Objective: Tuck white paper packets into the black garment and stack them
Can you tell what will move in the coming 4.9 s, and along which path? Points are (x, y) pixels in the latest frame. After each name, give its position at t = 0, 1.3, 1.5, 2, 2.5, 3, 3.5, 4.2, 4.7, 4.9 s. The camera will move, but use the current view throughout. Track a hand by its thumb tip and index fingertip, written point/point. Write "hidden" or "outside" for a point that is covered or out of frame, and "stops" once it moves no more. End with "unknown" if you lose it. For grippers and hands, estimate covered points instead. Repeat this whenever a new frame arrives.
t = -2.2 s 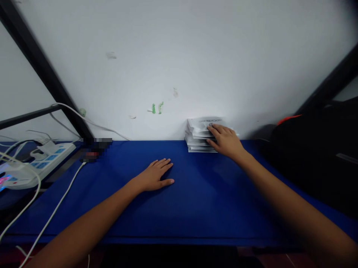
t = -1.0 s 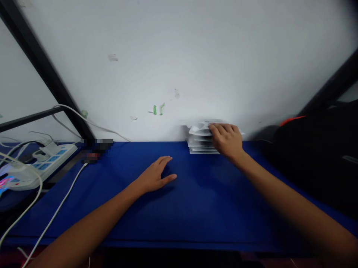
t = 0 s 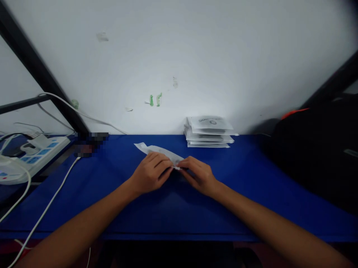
white translucent packet: (163, 154) (174, 151) (175, 147) (173, 148) (178, 153) (177, 153) stops
black garment: hidden hidden (177, 148) (172, 150) (178, 159) (176, 165) (176, 169) (175, 171) (175, 173) (175, 176)
left hand: (169, 167)/(173, 166) (157, 151)/(160, 152) (146, 140)/(147, 141) (157, 151)/(155, 149) (162, 156)/(161, 159) (166, 162)/(166, 163) (165, 163)/(164, 164) (163, 161)/(162, 162) (161, 160)/(160, 161) (160, 159)/(159, 160)
right hand: (182, 170)/(177, 168) (192, 158)/(188, 161) (199, 148)/(198, 151) (193, 154)/(190, 153) (179, 176)/(167, 170) (182, 171)/(175, 159) (180, 180)/(176, 172) (184, 184)/(178, 178) (185, 187)/(180, 182) (185, 189)/(180, 184)

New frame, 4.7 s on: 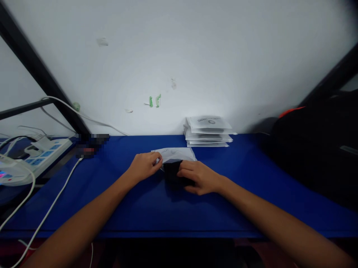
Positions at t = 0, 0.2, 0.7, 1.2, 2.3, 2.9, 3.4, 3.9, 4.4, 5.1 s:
white translucent packet: (174, 154) (175, 155) (173, 156) (164, 143) stops
black garment: (174, 172) (175, 176) (170, 184) (169, 182) (175, 164) (170, 162) (171, 160) (173, 166) (169, 162) (172, 167)
left hand: (161, 160)/(160, 161) (159, 159)/(158, 160) (160, 168)/(161, 164) (159, 157)/(155, 148) (156, 173)/(163, 160) (148, 160)/(151, 153) (157, 165)/(159, 155) (157, 169)/(158, 163) (152, 149)/(148, 149) (159, 165)/(157, 164)
right hand: (184, 186)/(179, 181) (185, 188)/(180, 183) (186, 197)/(176, 193) (184, 190)/(174, 188) (200, 167)/(193, 168) (199, 168)/(188, 160) (201, 163)/(189, 160) (197, 162)/(193, 162) (193, 151)/(191, 146) (192, 152)/(194, 152)

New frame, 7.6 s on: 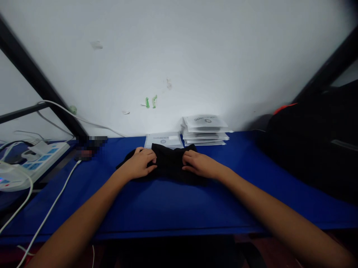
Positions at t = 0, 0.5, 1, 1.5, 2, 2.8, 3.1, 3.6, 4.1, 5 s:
black garment: (169, 163) (168, 191) stops
white translucent packet: (205, 121) (205, 121) (205, 121) (205, 121) (190, 134) (168, 151) (167, 154) (162, 155) (167, 155) (167, 151)
left hand: (156, 166)/(155, 164) (157, 172)/(158, 171) (166, 184)/(168, 166) (167, 185)/(169, 166) (168, 179)/(168, 156) (150, 148)/(150, 146) (166, 162)/(168, 161) (171, 170)/(173, 168) (160, 158)/(163, 159) (142, 144)/(144, 143)
right hand: (184, 168)/(185, 167) (188, 168)/(191, 170) (207, 135)/(206, 131) (213, 134)/(208, 126) (194, 144)/(192, 145) (184, 159)/(185, 162) (178, 167)/(177, 167) (177, 168)/(175, 169) (181, 165)/(179, 167) (186, 160)/(184, 161)

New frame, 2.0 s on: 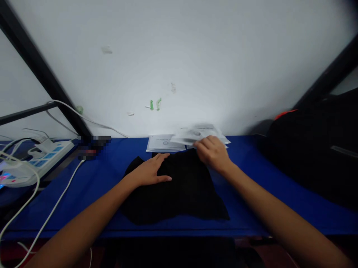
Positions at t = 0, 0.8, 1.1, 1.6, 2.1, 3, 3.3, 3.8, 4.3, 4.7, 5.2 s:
white translucent packet: (194, 136) (172, 152) (171, 154) (166, 155) (171, 155) (171, 152) (171, 152) (172, 153) (171, 154) (171, 156) (177, 156)
black garment: hidden hidden hidden hidden hidden (170, 152) (170, 152) (166, 154) (166, 155) (165, 157) (172, 166)
left hand: (171, 180)/(171, 157) (154, 148)/(154, 147) (169, 163)/(172, 162) (174, 170)/(177, 169) (164, 158)/(167, 160) (146, 144)/(148, 144) (146, 145)/(147, 144) (153, 148)/(151, 148) (156, 152)/(152, 150) (153, 149)/(149, 152) (166, 160)/(165, 161)
right hand: (198, 146)/(195, 147) (188, 160)/(188, 163) (182, 168)/(181, 168) (181, 169)/(178, 170) (185, 165)/(183, 168) (190, 161)/(187, 163) (190, 161)/(188, 162) (190, 159)/(188, 159) (189, 159)/(188, 160) (189, 160)/(186, 157) (178, 169)/(171, 160)

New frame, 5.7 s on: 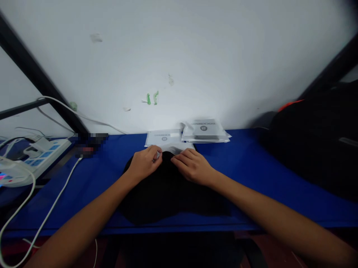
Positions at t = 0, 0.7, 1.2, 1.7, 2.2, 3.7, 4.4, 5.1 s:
white translucent packet: (174, 150) (168, 148) (176, 151) (173, 147) (172, 145) stops
black garment: (169, 161) (172, 176) (174, 175) (176, 175) (174, 173) (174, 170) (172, 166) (170, 166)
left hand: (160, 154)/(161, 153) (148, 144)/(148, 142) (153, 153)/(154, 151) (150, 145)/(148, 146) (152, 149)/(152, 148) (170, 178)/(175, 164) (158, 172)/(162, 158) (142, 147)/(150, 152)
right hand: (177, 165)/(172, 161) (177, 186)/(169, 184) (180, 181)/(171, 179) (183, 182)/(174, 179) (183, 180)/(173, 176) (183, 172)/(174, 162) (197, 161)/(186, 161) (206, 156)/(196, 159)

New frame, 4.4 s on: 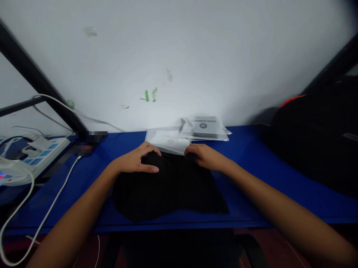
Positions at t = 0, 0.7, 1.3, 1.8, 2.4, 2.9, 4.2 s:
white translucent packet: (170, 141) (170, 141) (170, 141) (170, 141) (170, 141) (170, 141) (158, 135)
black garment: (171, 164) (168, 164) (172, 166) (172, 166) (174, 167) (169, 174) (169, 174)
left hand: (157, 170)/(160, 156) (140, 145)/(148, 150) (155, 163)/(155, 161) (149, 150)/(146, 150) (158, 168)/(157, 170) (137, 152)/(142, 150) (156, 157)/(156, 156)
right hand: (196, 158)/(185, 159) (205, 153)/(195, 156) (196, 175)/(186, 159) (194, 148)/(196, 150) (186, 140)/(190, 149) (179, 153)/(179, 145) (174, 151)/(171, 136)

